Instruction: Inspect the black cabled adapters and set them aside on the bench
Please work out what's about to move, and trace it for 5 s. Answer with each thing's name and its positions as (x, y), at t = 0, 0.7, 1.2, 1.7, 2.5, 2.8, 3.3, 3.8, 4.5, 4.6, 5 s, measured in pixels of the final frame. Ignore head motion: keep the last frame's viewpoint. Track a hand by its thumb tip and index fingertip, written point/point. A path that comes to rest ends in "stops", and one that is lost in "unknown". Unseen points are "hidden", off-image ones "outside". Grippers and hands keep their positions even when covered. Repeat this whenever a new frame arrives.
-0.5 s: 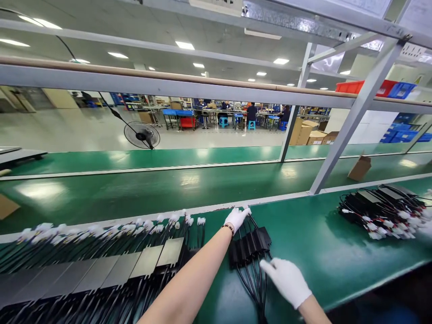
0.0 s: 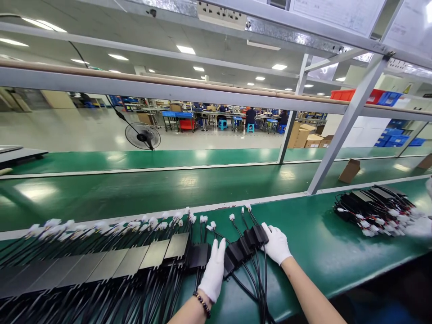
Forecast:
black cabled adapter: (262, 234) (297, 232) (271, 259) (224, 307) (221, 294) (221, 293) (221, 294) (233, 288) (235, 274) (235, 274) (238, 290)
black cabled adapter: (227, 264) (246, 245) stops
left hand: (221, 240)/(217, 237) (245, 241)/(241, 233) (248, 266)/(258, 262) (238, 282)/(256, 298) unknown
right hand: (263, 245)/(264, 224) (299, 234)/(301, 228) (206, 281)/(207, 263) (202, 270)/(216, 233) (215, 277)/(216, 271) (216, 295)/(222, 260) (231, 255)/(218, 268) (235, 245)/(227, 246) (239, 250)/(232, 243) (237, 250)/(232, 243) (240, 246)/(236, 237)

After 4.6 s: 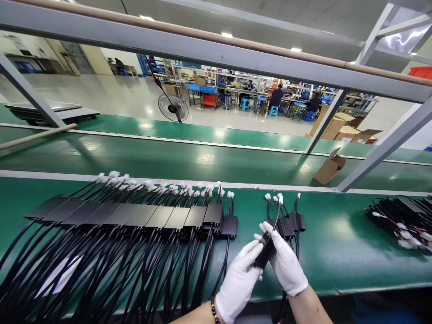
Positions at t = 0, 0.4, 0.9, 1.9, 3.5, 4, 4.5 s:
black cabled adapter: (265, 251) (268, 265) (263, 257) (259, 260) (228, 223) stops
left hand: (261, 271)/(265, 245) (266, 289)/(270, 266) (262, 277)/(262, 254) (262, 278)/(260, 247) unknown
right hand: (275, 232)/(266, 224) (278, 229)/(271, 219) (279, 234)/(266, 223) (264, 235)/(259, 240) (265, 221)/(270, 216) (260, 218)/(261, 209) (268, 209)/(264, 200)

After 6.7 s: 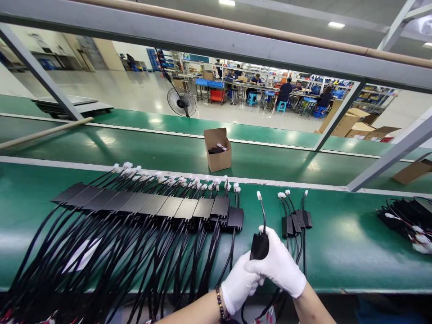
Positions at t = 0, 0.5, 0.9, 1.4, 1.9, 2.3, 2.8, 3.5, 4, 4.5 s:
black cabled adapter: (259, 248) (261, 251) (262, 246) (265, 258) (271, 254) (277, 254) (289, 239) (276, 225) (248, 203) (264, 196)
left hand: (267, 275)/(265, 266) (266, 278)/(263, 263) (267, 275)/(260, 273) (254, 244)/(267, 281) (269, 261)/(273, 256) (276, 281)/(267, 247) (276, 284)/(263, 248) (245, 249)/(249, 239) (222, 257)/(228, 257) (221, 271)/(227, 271)
right hand: (250, 257)/(259, 238) (265, 245)/(265, 225) (253, 256)/(268, 227) (263, 245)/(265, 239) (283, 230)/(270, 229) (285, 226)/(279, 230) (298, 218)/(297, 223) (287, 209)/(281, 211) (252, 186)/(248, 191) (270, 176)/(267, 180)

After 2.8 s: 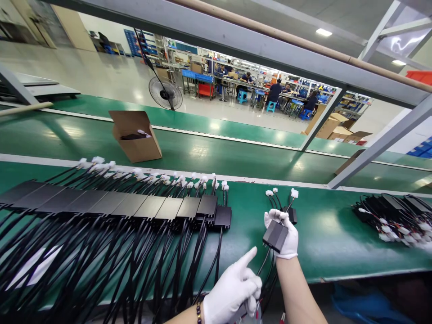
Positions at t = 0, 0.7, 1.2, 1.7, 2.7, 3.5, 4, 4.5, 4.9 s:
black cabled adapter: (275, 235) (264, 222) (237, 200) (253, 193) (243, 210) (222, 216) stops
left hand: (262, 279)/(251, 245) (233, 247)/(237, 237) (208, 257)/(215, 256) (207, 271)/(214, 271) outside outside outside outside/(161, 320) outside
right hand: (285, 215)/(283, 219) (274, 206)/(269, 208) (241, 184)/(237, 189) (259, 174)/(255, 178) (241, 189)/(239, 193) (226, 193)/(225, 200) (292, 241)/(288, 237) (274, 259)/(270, 254) (262, 275)/(260, 268)

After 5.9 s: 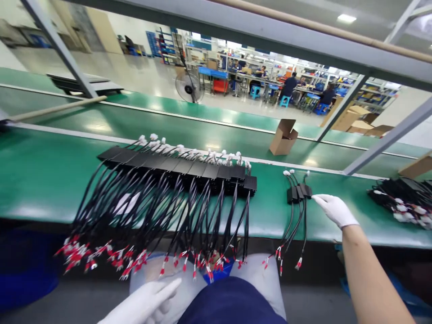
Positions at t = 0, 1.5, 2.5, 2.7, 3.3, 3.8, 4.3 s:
black cabled adapter: (292, 195) (277, 208) (275, 212) (277, 219) (277, 216) (274, 211) (279, 210)
left hand: (184, 280)/(169, 301) (270, 190)/(288, 202) unknown
right hand: (314, 197)/(311, 198) (286, 184)/(280, 177) (273, 198)/(284, 185) (274, 190)/(289, 173) (293, 175)/(303, 164) (272, 215)/(277, 192) (274, 223)/(281, 193)

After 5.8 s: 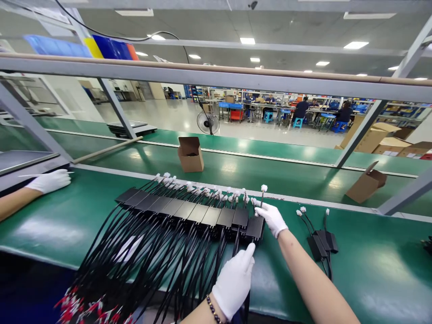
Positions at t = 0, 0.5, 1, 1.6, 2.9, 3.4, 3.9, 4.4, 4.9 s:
black cabled adapter: (317, 248) (317, 248) (318, 244) (311, 244) (297, 271) (294, 275) stops
left hand: (252, 259)/(255, 245) (264, 276)/(266, 261) (284, 297)/(285, 290) (292, 270)/(288, 265) (302, 298)/(295, 260) (304, 301)/(296, 266) unknown
right hand: (254, 206)/(253, 201) (261, 220)/(263, 214) (317, 248)/(324, 245) (311, 249)/(309, 244) (305, 256)/(293, 250) (296, 259)/(291, 251) (286, 256)/(290, 267) (280, 281)/(288, 261) (301, 255)/(288, 247)

